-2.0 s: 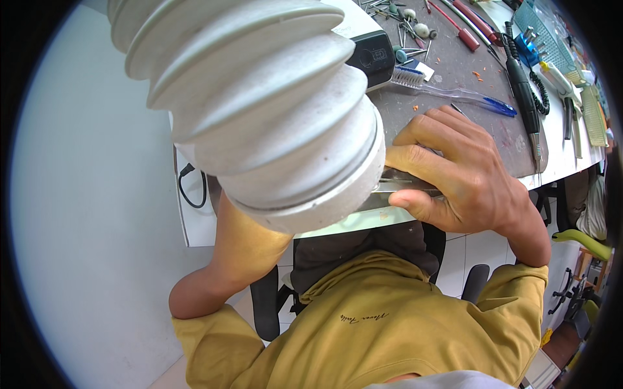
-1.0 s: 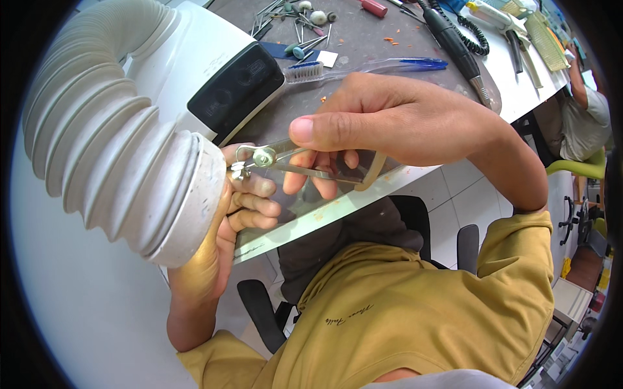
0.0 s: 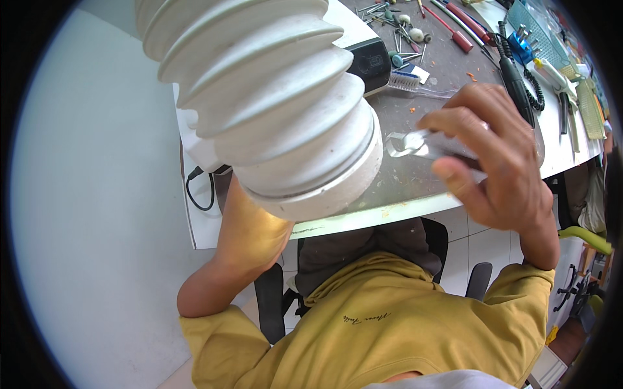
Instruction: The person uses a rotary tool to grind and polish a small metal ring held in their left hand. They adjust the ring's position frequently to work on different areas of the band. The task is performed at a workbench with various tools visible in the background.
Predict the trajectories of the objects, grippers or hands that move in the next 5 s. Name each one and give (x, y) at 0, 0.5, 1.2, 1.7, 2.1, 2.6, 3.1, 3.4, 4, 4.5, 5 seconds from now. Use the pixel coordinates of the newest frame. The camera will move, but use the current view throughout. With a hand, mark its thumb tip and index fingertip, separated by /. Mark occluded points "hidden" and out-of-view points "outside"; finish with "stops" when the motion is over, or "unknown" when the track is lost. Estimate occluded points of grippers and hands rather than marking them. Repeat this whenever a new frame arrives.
steel spring caliper gauge: (438, 146) (476, 141) (438, 162) (426, 159) (412, 140) (388, 150) (387, 155) (409, 153) (444, 153) (471, 50) (464, 64)
small metal dental bridge: (333, 155) (337, 158) (373, 151) (361, 158) (385, 149) (419, 136) (425, 140) (429, 142) (448, 151) (359, 141) (346, 143)
left hand: (302, 164)/(299, 137) (325, 170)/(318, 134) (380, 161)/(386, 136) (389, 147)/(382, 159) (402, 118)/(400, 106) (442, 120)/(429, 122) (445, 117)/(429, 140) (462, 122)/(438, 126) (496, 142)/(475, 129) (352, 141)/(370, 127) (342, 147)/(341, 117)
right hand: (430, 168)/(437, 124) (461, 154)/(464, 109) (432, 184)/(439, 125) (443, 176)/(471, 83) (456, 156)/(442, 132) (439, 168)/(433, 139) (440, 169)/(435, 139) (454, 166)/(451, 135) (486, 166)/(486, 138) (490, 50)/(485, 40) (529, 126)/(514, 107)

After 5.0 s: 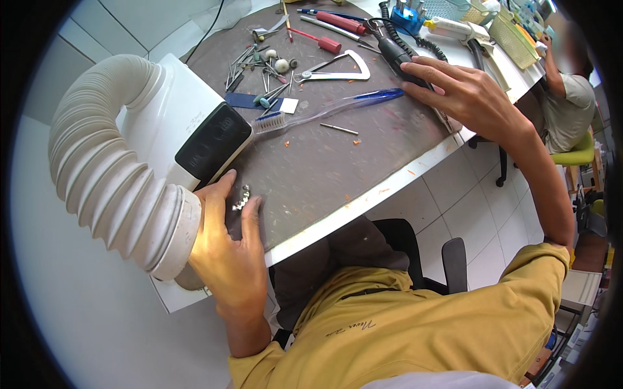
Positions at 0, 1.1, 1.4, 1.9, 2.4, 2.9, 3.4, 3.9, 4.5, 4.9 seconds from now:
small metal dental bridge: (241, 198) (257, 206) stops
black corded rotary handpiece: (409, 70) (444, 194) (430, 187) (430, 195) (437, 211) (426, 237) (410, 238) (406, 226) (412, 217) (417, 222)
thin metal bur: hidden (446, 120) (431, 128) (419, 119) (396, 83) (376, 73) (376, 73) hidden hidden hidden
thin metal bur: (339, 128) (339, 128) (339, 128) (339, 128) (339, 128) (331, 126) (348, 107) (340, 74) (326, 84) (325, 84)
left hand: (243, 201)/(229, 179) (441, 244)/(458, 207) (437, 235)/(439, 202) (436, 236)/(430, 194) (432, 247)/(431, 203) (427, 257)/(432, 214) (416, 265)/(423, 209) (418, 257)/(419, 208) (421, 256)/(419, 204) (418, 259)/(421, 210)
right hand: (435, 95)/(409, 84) (457, 208)/(437, 192) (425, 208)/(427, 176) (415, 112)/(414, 125) (375, 66)/(381, 70) (352, 136)/(345, 118) (360, 113)/(357, 102) (350, 87)/(343, 75) (342, 92)/(324, 75) (275, 84)/(283, 75)

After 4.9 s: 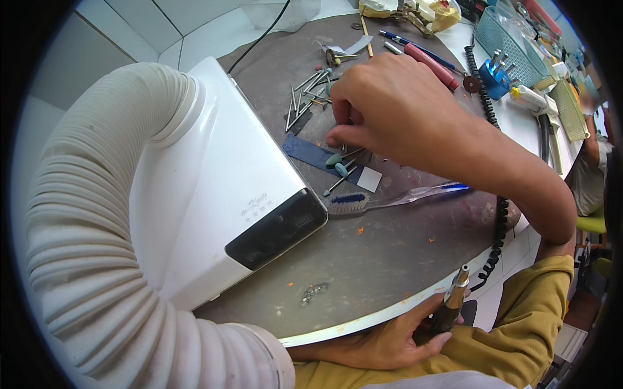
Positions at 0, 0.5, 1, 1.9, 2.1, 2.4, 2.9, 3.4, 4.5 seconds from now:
black corded rotary handpiece: (452, 303) (440, 297) (431, 292) (430, 293) (427, 293) (429, 291) (428, 290) (431, 287) (435, 280)
thin metal bur: (343, 142) (384, 169) (458, 204) (460, 200) (457, 202) (447, 218) (446, 233) (450, 228) (423, 194)
left hand: (443, 337)/(457, 290) (441, 333)/(451, 288) stops
right hand: (346, 127)/(357, 116) (380, 151)/(386, 148) (465, 195)/(449, 185) (467, 196)/(453, 179) (460, 197)/(437, 161) (449, 223)/(426, 174) (450, 241)/(431, 202) (445, 225)/(439, 197) (448, 278)/(460, 252)

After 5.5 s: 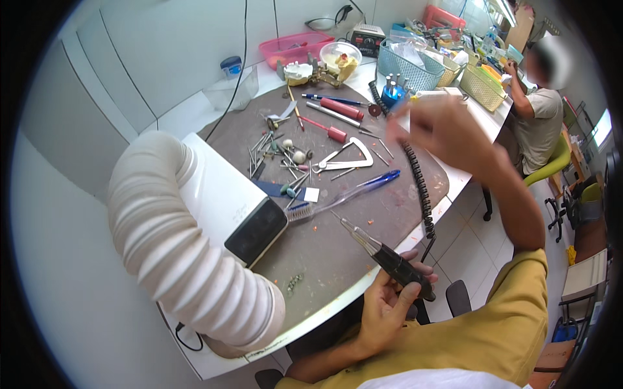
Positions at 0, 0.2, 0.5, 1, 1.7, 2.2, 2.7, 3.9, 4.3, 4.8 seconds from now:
black corded rotary handpiece: (391, 263) (394, 268) (395, 274) (400, 278) (441, 315) (424, 305) (377, 314) (370, 336) stops
thin metal bur: (336, 215) (342, 225) (345, 239) (356, 251) (452, 373) (390, 343) (306, 287) hidden hidden hidden
left hand: (418, 284)/(412, 252) (419, 290)/(413, 255) (420, 294)/(409, 259) (428, 298)/(418, 259) (433, 298)/(447, 279) (289, 285)/(283, 271) (294, 312)/(285, 292) (288, 332)/(269, 305) (284, 323)/(273, 305) (281, 319)/(273, 304)
right hand: (392, 136)/(401, 133) (382, 22)/(390, 19) (369, 34)/(372, 27) (372, 31)/(381, 25) (464, 330)/(411, 375) (380, 329)/(367, 313) (323, 312)/(333, 287) (310, 324)/(320, 310) stops

